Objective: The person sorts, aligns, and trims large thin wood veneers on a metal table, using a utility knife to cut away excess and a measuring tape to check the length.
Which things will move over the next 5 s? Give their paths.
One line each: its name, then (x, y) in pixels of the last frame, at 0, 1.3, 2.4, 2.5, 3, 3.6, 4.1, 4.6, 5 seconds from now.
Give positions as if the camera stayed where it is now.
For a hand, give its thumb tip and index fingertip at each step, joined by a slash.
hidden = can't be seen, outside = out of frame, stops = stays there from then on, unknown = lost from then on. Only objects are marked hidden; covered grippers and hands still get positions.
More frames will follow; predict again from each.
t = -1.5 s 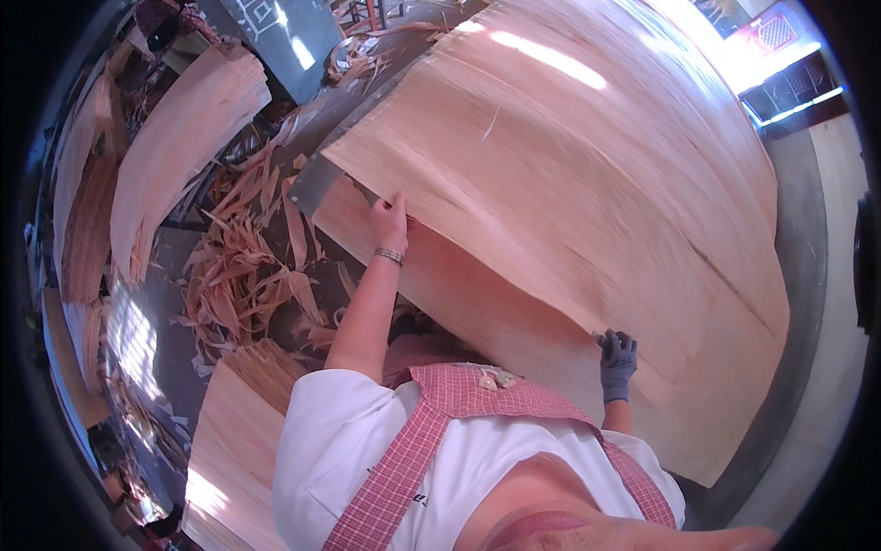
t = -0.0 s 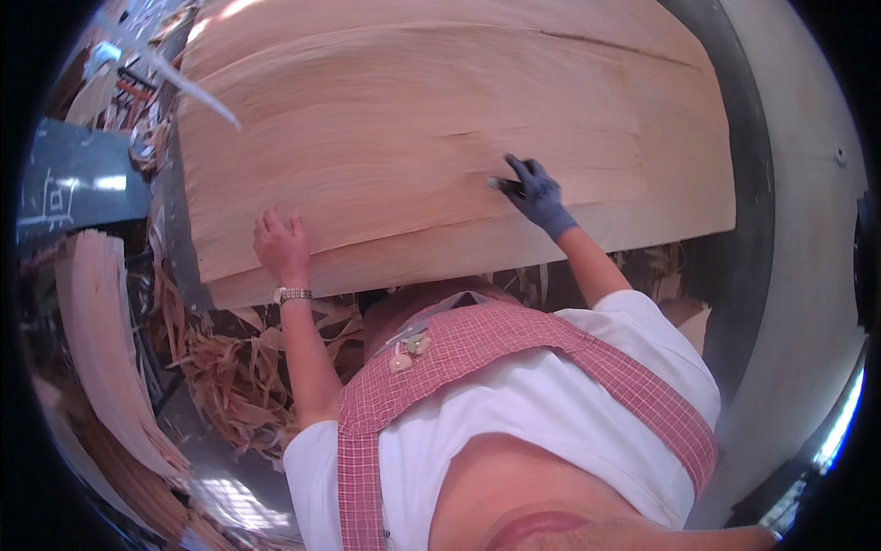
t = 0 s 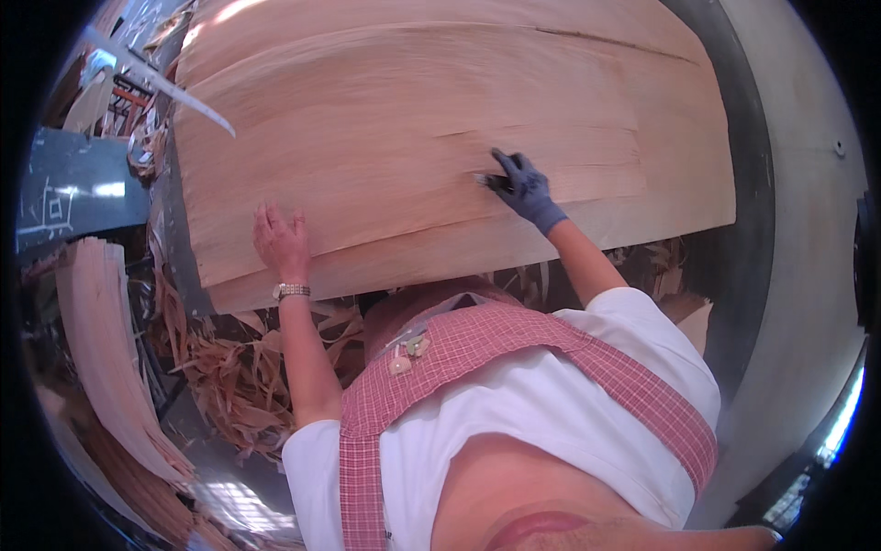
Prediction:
small utility knife: (487, 180) (336, 242) (575, 171) (595, 156) (615, 198) (609, 302) (485, 154) (498, 152) (497, 152)
narrow wood veneer strip: hidden hidden hidden (545, 208) (542, 205) (472, 290) (273, 275) (261, 290) (190, 303)
left hand: (293, 216)/(268, 208) (216, 275)/(210, 250) (414, 226)/(401, 178) (412, 229)/(401, 179) (421, 220)/(409, 175) (438, 197)/(426, 170) (383, 217)/(376, 193) (237, 293)/(237, 288) (200, 285)/(192, 271)
right hand: (495, 185)/(501, 155) (353, 244)/(340, 235) (589, 169)/(585, 167) (607, 157)/(605, 154) (615, 200)/(620, 183) (605, 298)/(616, 299) (486, 159)/(494, 159) (496, 159)/(504, 158) (498, 160)/(505, 160)

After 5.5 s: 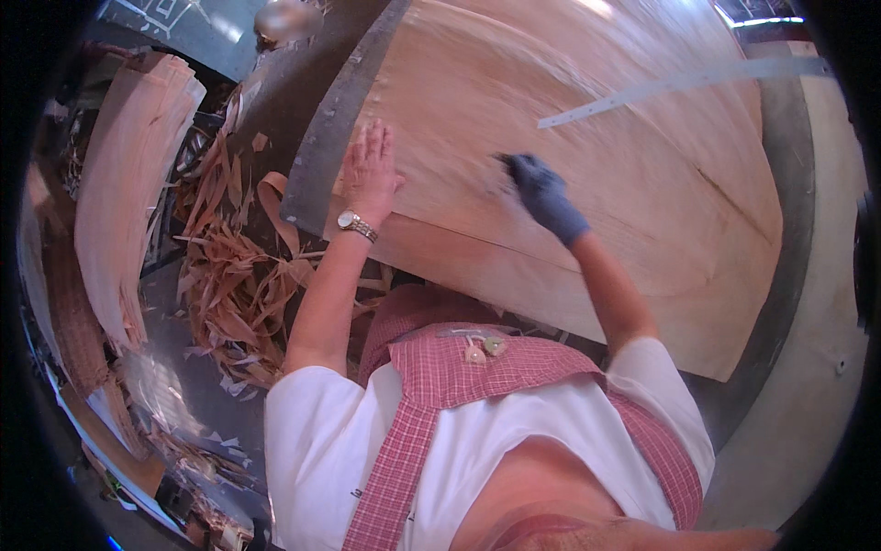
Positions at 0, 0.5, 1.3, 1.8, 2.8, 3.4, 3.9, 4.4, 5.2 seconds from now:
wide thin wood veneer sheet: (551, 158) (551, 158) (551, 158) (551, 158) (549, 153) (546, 172) (519, 31) (188, 86) hidden
small utility knife: (505, 160) (389, 109) (573, 192) (686, 269) (635, 254) (635, 256) (638, 253) stops
left hand: (396, 173)/(388, 130) (396, 178)/(386, 116) (554, 211)/(566, 171) (546, 216)/(553, 174) (605, 111)/(616, 93) (587, 180)/(604, 157) outside (107, 183)/(104, 191) unknown
right hand: (519, 172)/(512, 159) (410, 119)/(412, 111) (585, 207)/(581, 198) (686, 274)/(683, 267) (637, 265)/(643, 261) (635, 263)/(643, 258) (639, 260)/(644, 256) (648, 242)/(662, 237) unknown

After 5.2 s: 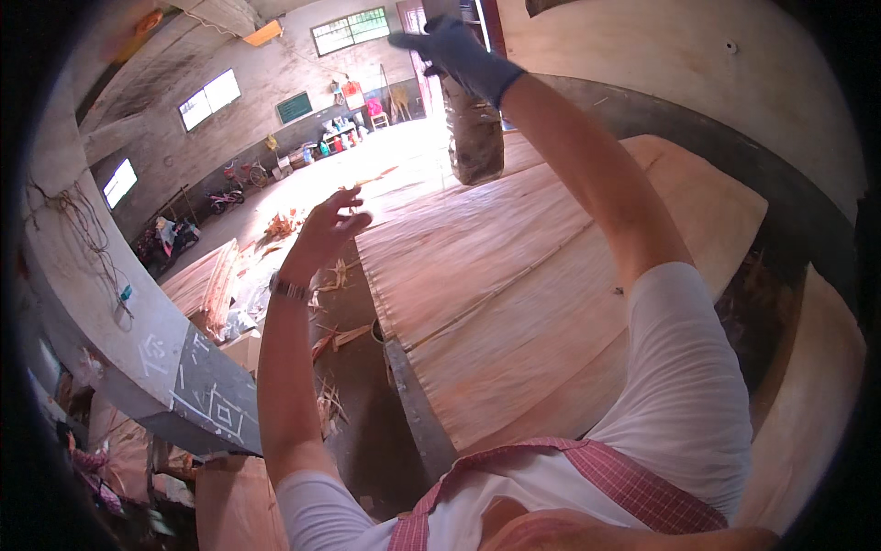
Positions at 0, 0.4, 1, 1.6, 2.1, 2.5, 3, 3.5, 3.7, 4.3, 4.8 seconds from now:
white perforated tape strip: hidden (446, 118) (398, 208) (348, 269) (344, 289) (346, 327) (345, 328) (344, 314) (345, 319) (368, 340) (359, 335)
left hand: (373, 218)/(365, 189) (372, 187)/(377, 162) (379, 83)/(402, 95) (339, 181)/(362, 182) (336, 275)/(336, 271) (338, 290)/(338, 288) (345, 321)/(346, 319) (337, 310)/(340, 308) (340, 315)/(341, 313) (364, 332)/(364, 329) (355, 333)/(360, 329)
right hand: (403, 39)/(430, 37) (412, 54)/(429, 54) (404, 85)/(404, 86) (360, 197)/(361, 171) (348, 301)/(356, 293) (360, 375)/(363, 378) (348, 329)/(352, 328) (342, 324)/(344, 322) (344, 327)/(346, 325) (367, 347)/(374, 343) (359, 344)/(362, 343)

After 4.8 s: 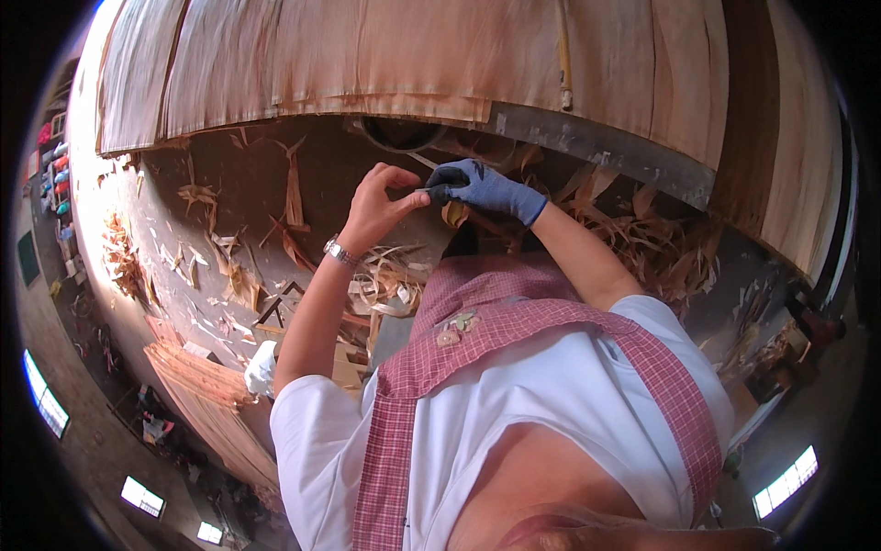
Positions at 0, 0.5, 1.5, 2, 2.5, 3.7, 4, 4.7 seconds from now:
white perforated tape strip: (421, 190) (446, 175) (409, 184) (415, 194) (465, 177) (348, 211) (621, 170) (658, 128)
left hand: (425, 198)/(412, 183) (399, 161)/(391, 163) (375, 179)/(368, 187) (393, 198)/(383, 202) (392, 125)/(364, 114) (420, 232)/(410, 238) (592, 150)/(573, 154) (640, 127)/(632, 116)
right hand: (438, 197)/(431, 190) (500, 203)/(488, 183) (446, 186)/(442, 179) (423, 217)/(420, 181) (489, 154)/(498, 134) (430, 242)/(409, 212) (653, 192)/(643, 186) (683, 139)/(678, 147)

